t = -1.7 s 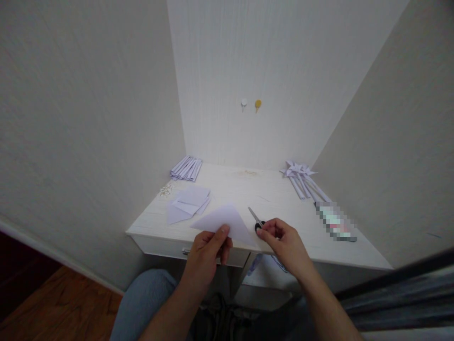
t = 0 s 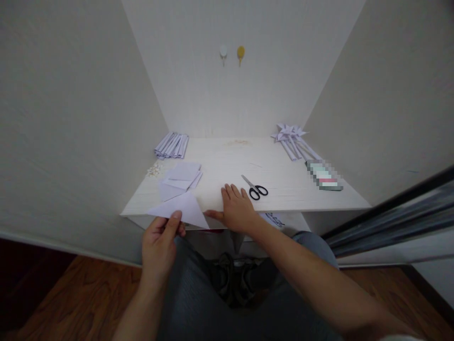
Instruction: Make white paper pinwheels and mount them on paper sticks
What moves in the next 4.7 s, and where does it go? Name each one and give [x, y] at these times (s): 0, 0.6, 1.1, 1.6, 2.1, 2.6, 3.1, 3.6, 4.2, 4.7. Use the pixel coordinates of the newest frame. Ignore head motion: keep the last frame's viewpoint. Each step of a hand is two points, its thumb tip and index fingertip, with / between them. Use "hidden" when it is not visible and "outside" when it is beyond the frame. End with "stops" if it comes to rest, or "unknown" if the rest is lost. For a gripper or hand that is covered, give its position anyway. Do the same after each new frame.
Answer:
folded white paper sheet: [183, 208] [212, 212] [235, 219] hidden [288, 210] [242, 128] [273, 113] [271, 126] [268, 121] [253, 138]
black-handled scissors: [255, 189] [261, 188] [282, 190] hidden hidden [285, 138] hidden hidden [332, 167] [303, 165]
left hand: [179, 212]/[179, 226] [208, 206]/[204, 204] [219, 211]/[219, 227] unknown
right hand: [206, 210]/[221, 188] [262, 193]/[267, 193] [275, 195]/[285, 199] unknown

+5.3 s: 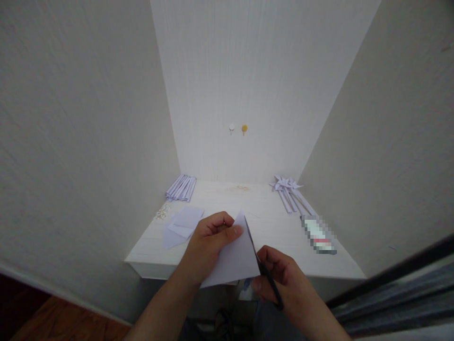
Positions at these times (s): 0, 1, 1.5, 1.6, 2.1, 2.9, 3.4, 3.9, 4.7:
folded white paper sheet: [236, 256] [235, 252] [230, 242] [229, 241] [228, 232] [236, 224] [235, 225] [243, 230] [240, 233]
black-handled scissors: [260, 264] [257, 258] [245, 236] [248, 234] [258, 235] [254, 225] stops
left hand: [246, 226]/[232, 235] [245, 225]/[234, 233] [239, 228]/[230, 231] [237, 226]/[228, 231] [223, 223]/[216, 232] [223, 229]/[218, 218] [223, 235]/[222, 231] [228, 244]/[232, 235] [233, 246]/[238, 244]
right hand: [243, 285]/[259, 277] [245, 268]/[258, 267] [237, 240]/[245, 248] [241, 237]/[251, 244] [258, 232]/[260, 233] [240, 236]/[244, 243] [246, 241]/[247, 224] [250, 233]/[248, 230] [248, 240]/[240, 237]

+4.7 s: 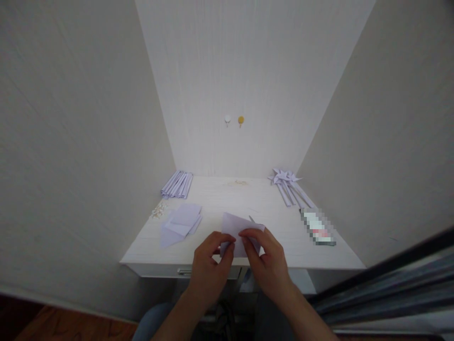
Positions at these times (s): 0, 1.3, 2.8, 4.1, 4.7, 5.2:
folded white paper sheet: [239, 231] [236, 245] [245, 247] [241, 261] [246, 262] [247, 267]
left hand: [231, 246]/[237, 244] [235, 247]/[240, 244] [229, 235]/[223, 230] [235, 248]/[241, 252] [242, 258]/[243, 258] [241, 259]/[242, 261]
right hand: [247, 239]/[239, 236] [243, 248]/[245, 231] [272, 255]/[257, 252] [245, 250]/[248, 253] [248, 250]/[250, 243] [247, 250]/[245, 253]

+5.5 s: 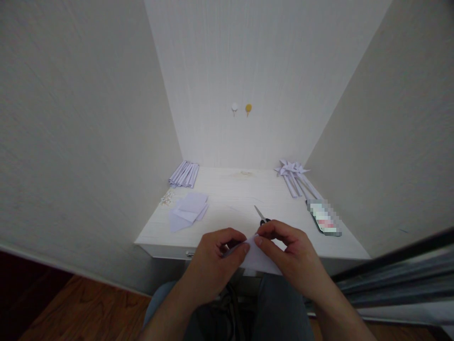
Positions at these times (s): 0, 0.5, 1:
folded white paper sheet: [257, 257] [255, 242] [253, 243]
left hand: [249, 244]/[250, 248] [244, 237]/[239, 235] [241, 230]/[239, 236]
right hand: [255, 237]/[254, 242] [262, 225]/[262, 232] [257, 228]/[256, 234]

